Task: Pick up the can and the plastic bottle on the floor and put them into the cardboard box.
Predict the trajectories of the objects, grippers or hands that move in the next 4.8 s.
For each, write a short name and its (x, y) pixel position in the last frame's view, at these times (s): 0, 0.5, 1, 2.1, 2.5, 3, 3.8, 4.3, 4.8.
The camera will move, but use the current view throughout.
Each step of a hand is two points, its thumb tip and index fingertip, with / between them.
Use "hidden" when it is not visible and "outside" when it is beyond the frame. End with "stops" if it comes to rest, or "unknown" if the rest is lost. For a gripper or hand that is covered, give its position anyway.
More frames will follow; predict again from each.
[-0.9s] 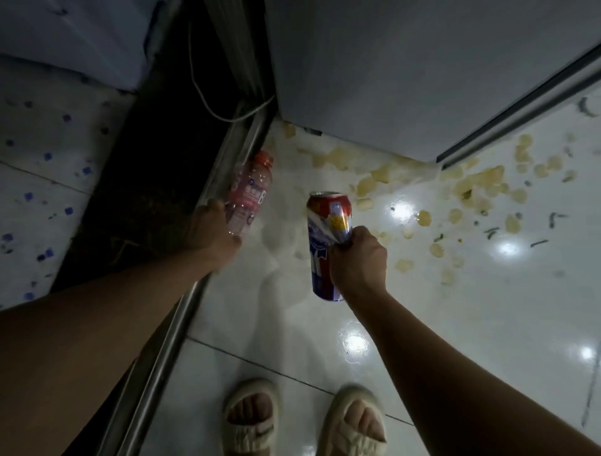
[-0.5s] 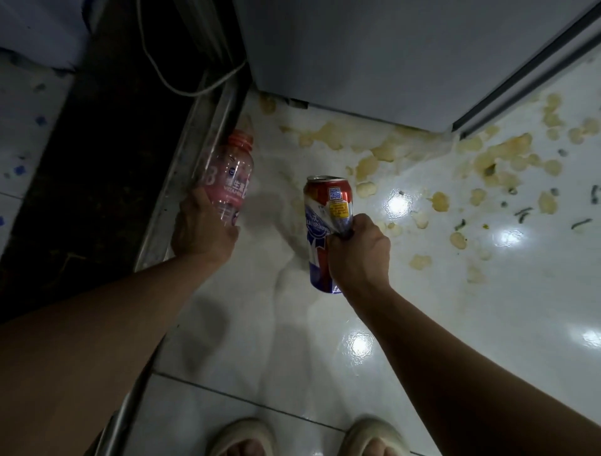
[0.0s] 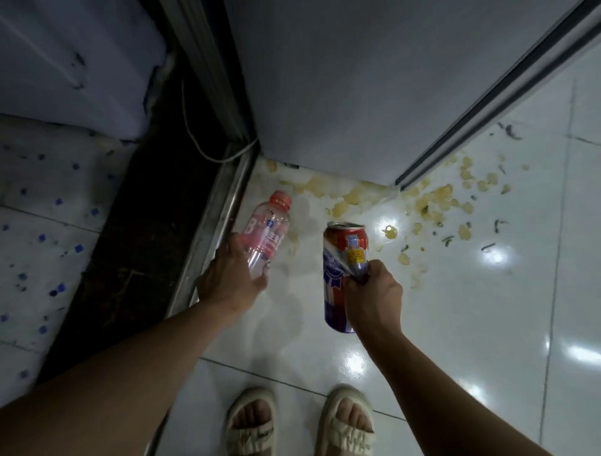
pink plastic bottle: (263, 238) (461, 216) hidden hidden hidden hidden hidden hidden hidden
red and blue beer can: (344, 276) outside hidden hidden hidden hidden hidden hidden hidden
left hand: (268, 275)/(240, 236) outside/(330, 195) unknown

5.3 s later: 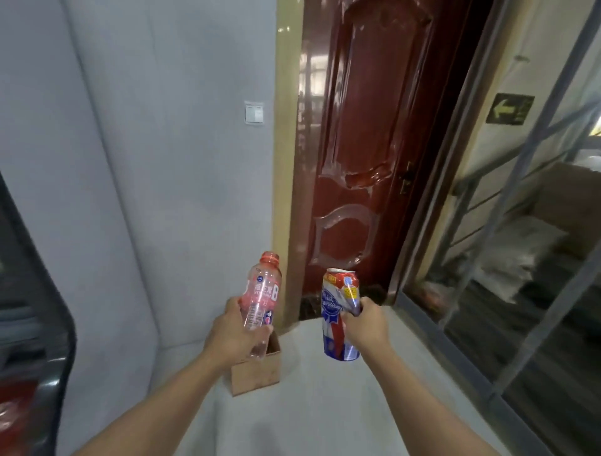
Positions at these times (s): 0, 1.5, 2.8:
pink plastic bottle: (260, 300) (245, 298) (243, 321)
red and blue beer can: (340, 314) (267, 298) (256, 323)
left hand: (274, 327)/(247, 299) (254, 301)/(238, 304) (249, 322)/(236, 324)
right hand: (342, 310)/(350, 303) (269, 295)/(271, 296) (255, 325)/(262, 322)

